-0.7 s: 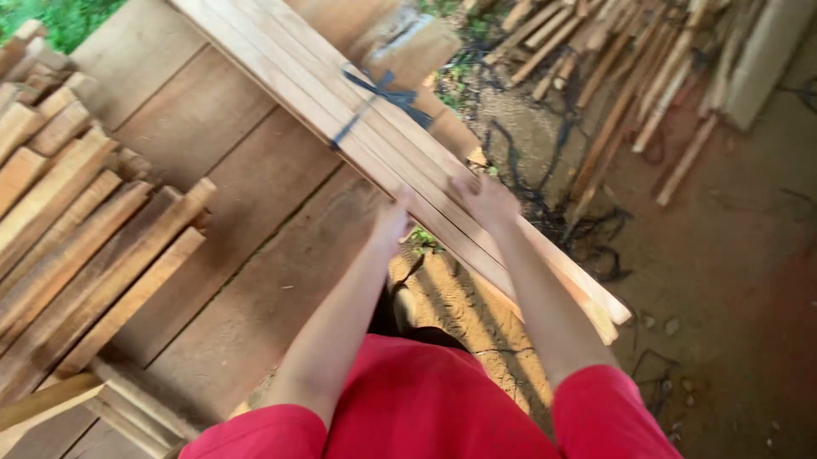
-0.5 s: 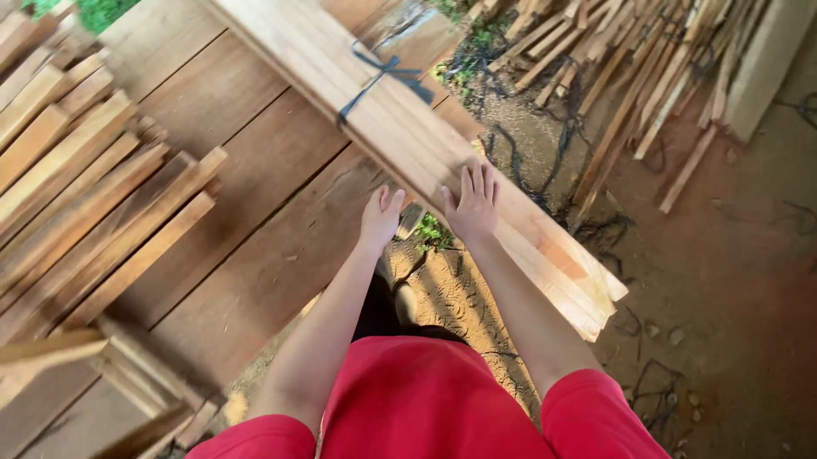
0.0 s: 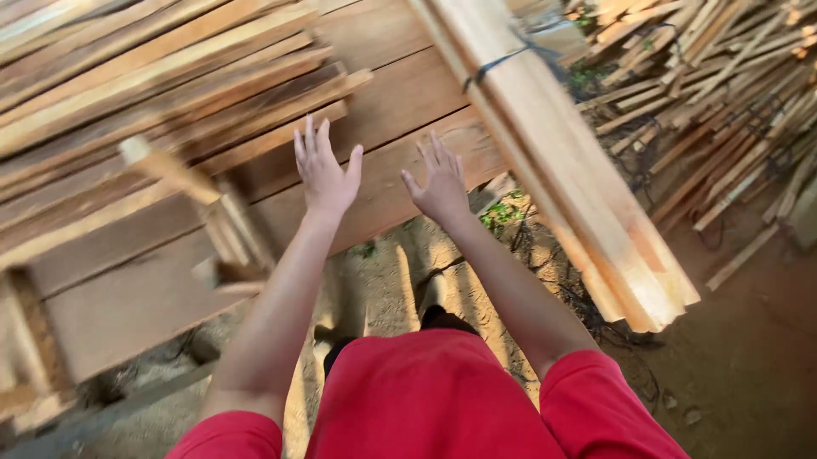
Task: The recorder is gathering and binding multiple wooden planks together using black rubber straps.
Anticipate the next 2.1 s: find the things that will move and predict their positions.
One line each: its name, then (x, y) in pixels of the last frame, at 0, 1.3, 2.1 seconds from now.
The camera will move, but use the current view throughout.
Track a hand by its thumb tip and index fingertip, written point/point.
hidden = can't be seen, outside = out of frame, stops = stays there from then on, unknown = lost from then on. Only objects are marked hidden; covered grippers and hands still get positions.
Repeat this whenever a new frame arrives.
left hand: (360, 151)/(327, 123) outside outside
right hand: (402, 174)/(417, 144) outside (39, 196)/(49, 179)

